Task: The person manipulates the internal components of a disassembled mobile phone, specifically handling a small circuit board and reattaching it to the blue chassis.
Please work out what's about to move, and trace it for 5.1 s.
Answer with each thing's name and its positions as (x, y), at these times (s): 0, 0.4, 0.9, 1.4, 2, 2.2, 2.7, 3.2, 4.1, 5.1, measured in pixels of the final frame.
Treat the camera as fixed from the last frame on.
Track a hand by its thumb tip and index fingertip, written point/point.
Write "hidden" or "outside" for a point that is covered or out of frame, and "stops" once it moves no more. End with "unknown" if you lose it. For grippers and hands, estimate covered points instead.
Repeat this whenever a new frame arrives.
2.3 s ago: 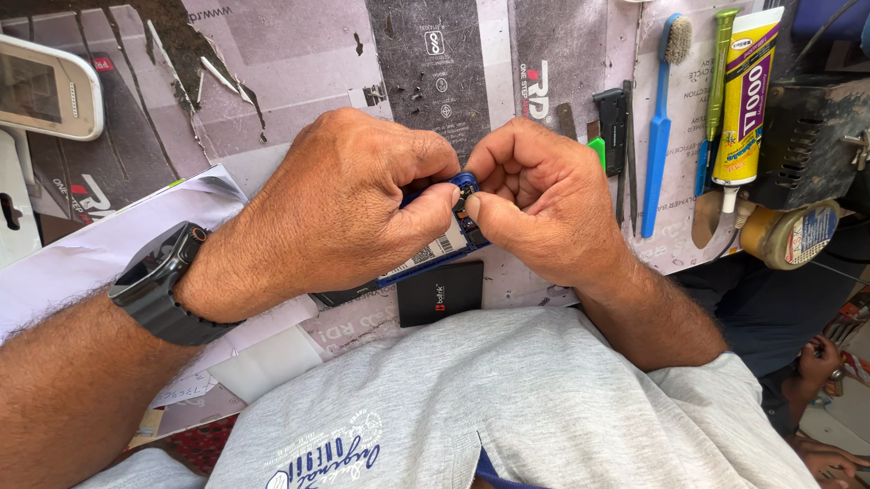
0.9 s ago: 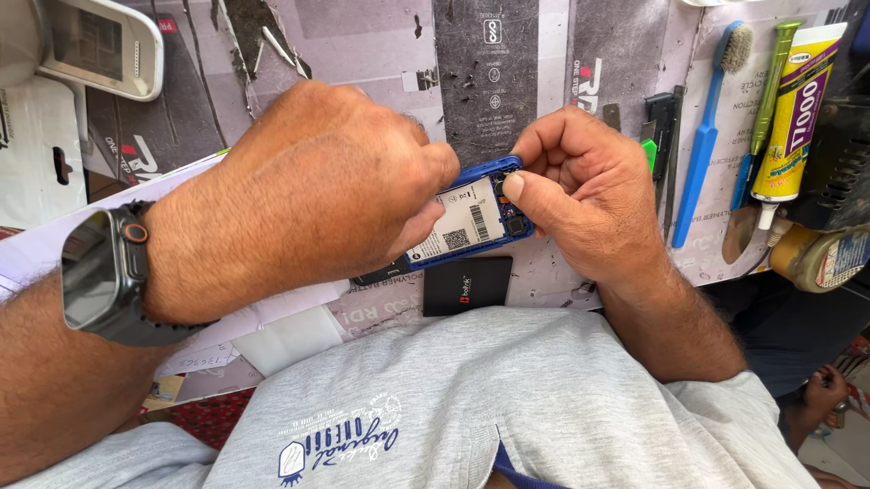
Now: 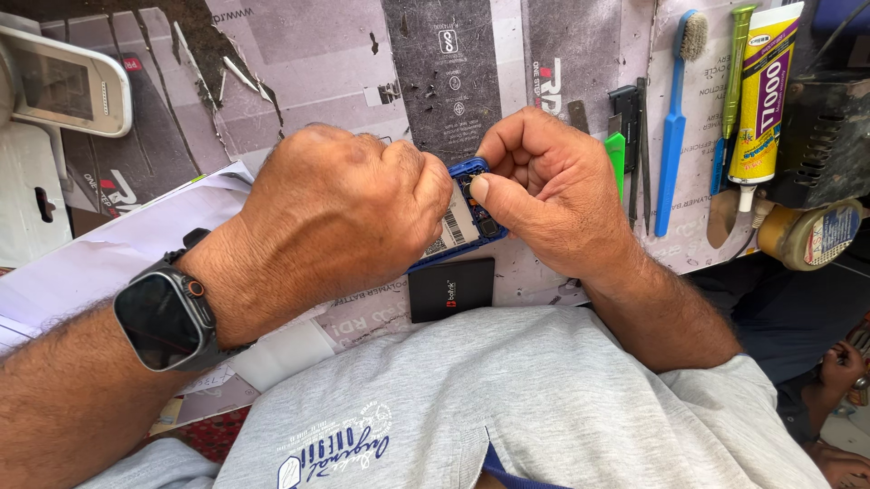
blue phone chassis: (453, 224) (453, 233) (460, 233) (459, 236) (456, 239) (456, 239) (457, 238) (451, 242) (429, 246) (407, 251)
left hand: (426, 191)/(395, 188) (445, 180)/(414, 179) (452, 184)/(427, 189) (452, 187)/(423, 192) (449, 181)/(430, 184) (451, 183)/(429, 185) (450, 175)/(426, 188) (471, 186)/(430, 186) (440, 179)/(433, 182) (455, 184)/(432, 179)

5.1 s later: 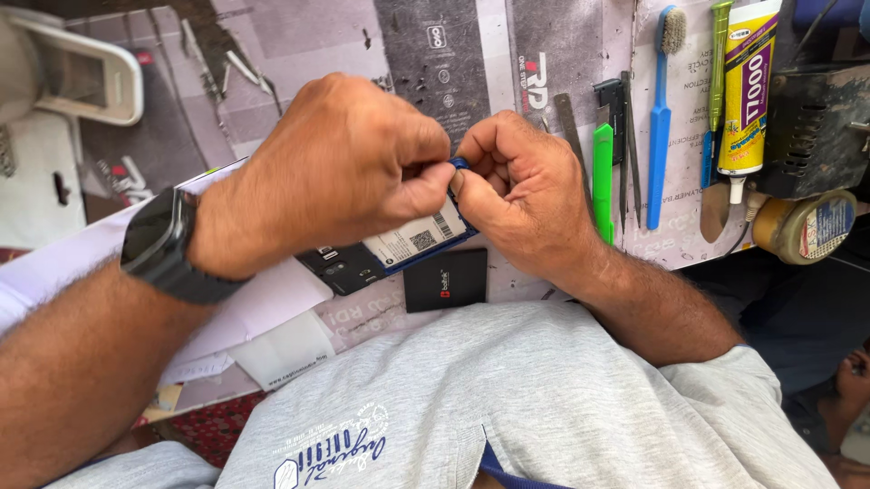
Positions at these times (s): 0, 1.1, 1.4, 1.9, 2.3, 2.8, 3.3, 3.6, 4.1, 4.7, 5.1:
left hand: (444, 171)/(422, 167) (418, 189)/(428, 163) (416, 194)/(418, 173) (372, 190)/(432, 162) (400, 203)/(419, 176) (431, 181)/(428, 157) (432, 182)/(426, 159) (435, 172)/(422, 162) (436, 174)/(433, 155) (424, 169)/(435, 150) (403, 155)/(440, 143)
right hand: (462, 172)/(464, 167) (457, 173)/(457, 163) (459, 171)/(458, 162) (458, 170)/(456, 160) (459, 169)/(456, 158) (463, 169)/(454, 153) (463, 175)/(452, 154) (457, 176)/(451, 153) (460, 186)/(463, 156) (461, 187)/(473, 150) (460, 188)/(476, 153)

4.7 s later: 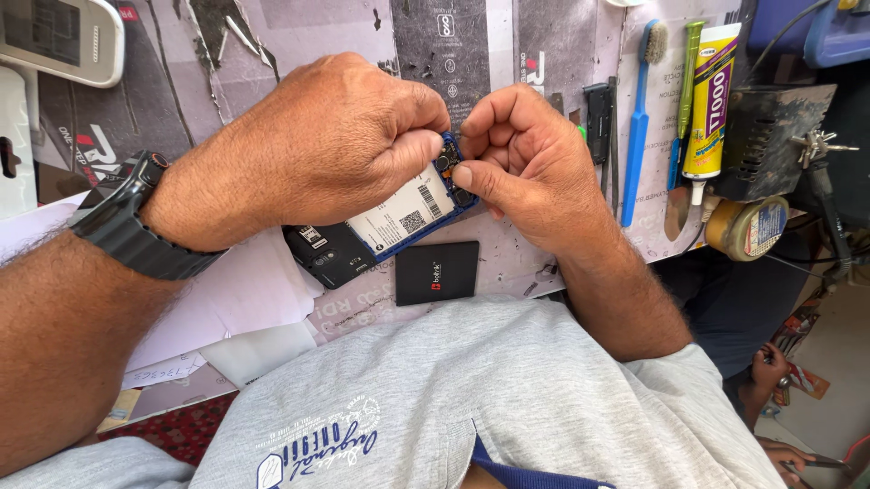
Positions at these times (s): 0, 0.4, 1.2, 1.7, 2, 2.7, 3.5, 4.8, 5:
blue phone chassis: (386, 219) (381, 218) (391, 222) (435, 180) (450, 161) (454, 140) (447, 137) (441, 181) (437, 185)
black plastic phone cover piece: (597, 122) (597, 122) (597, 122) (597, 122) (597, 122) (597, 122) (597, 122) (484, 163) (475, 167)
left hand: (425, 143)/(435, 128) (404, 129)/(439, 122) (415, 180)/(443, 112) (415, 207)/(432, 142) (405, 193)/(442, 126) (406, 186)/(453, 121) (427, 172)/(461, 122) (415, 159)/(439, 122) (421, 148)/(455, 107)
right hand: (458, 167)/(470, 132) (457, 168)/(473, 136) (462, 160)/(480, 125) (471, 138)/(491, 103) (476, 135)/(494, 106) (483, 147)/(492, 124) (606, 150)/(620, 59) (487, 198)/(484, 122) (480, 201)/(474, 128)

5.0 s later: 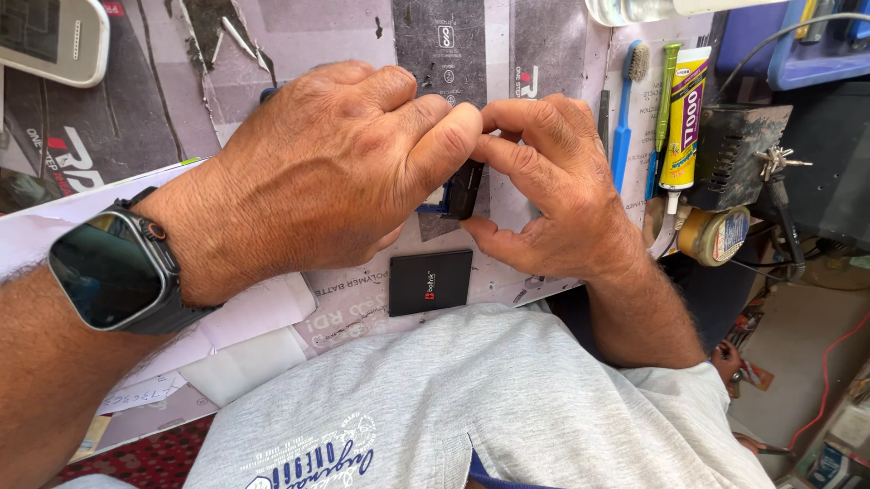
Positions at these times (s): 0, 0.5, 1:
left hand: (416, 163)/(451, 124) (407, 174)/(480, 88) (412, 178)/(485, 87)

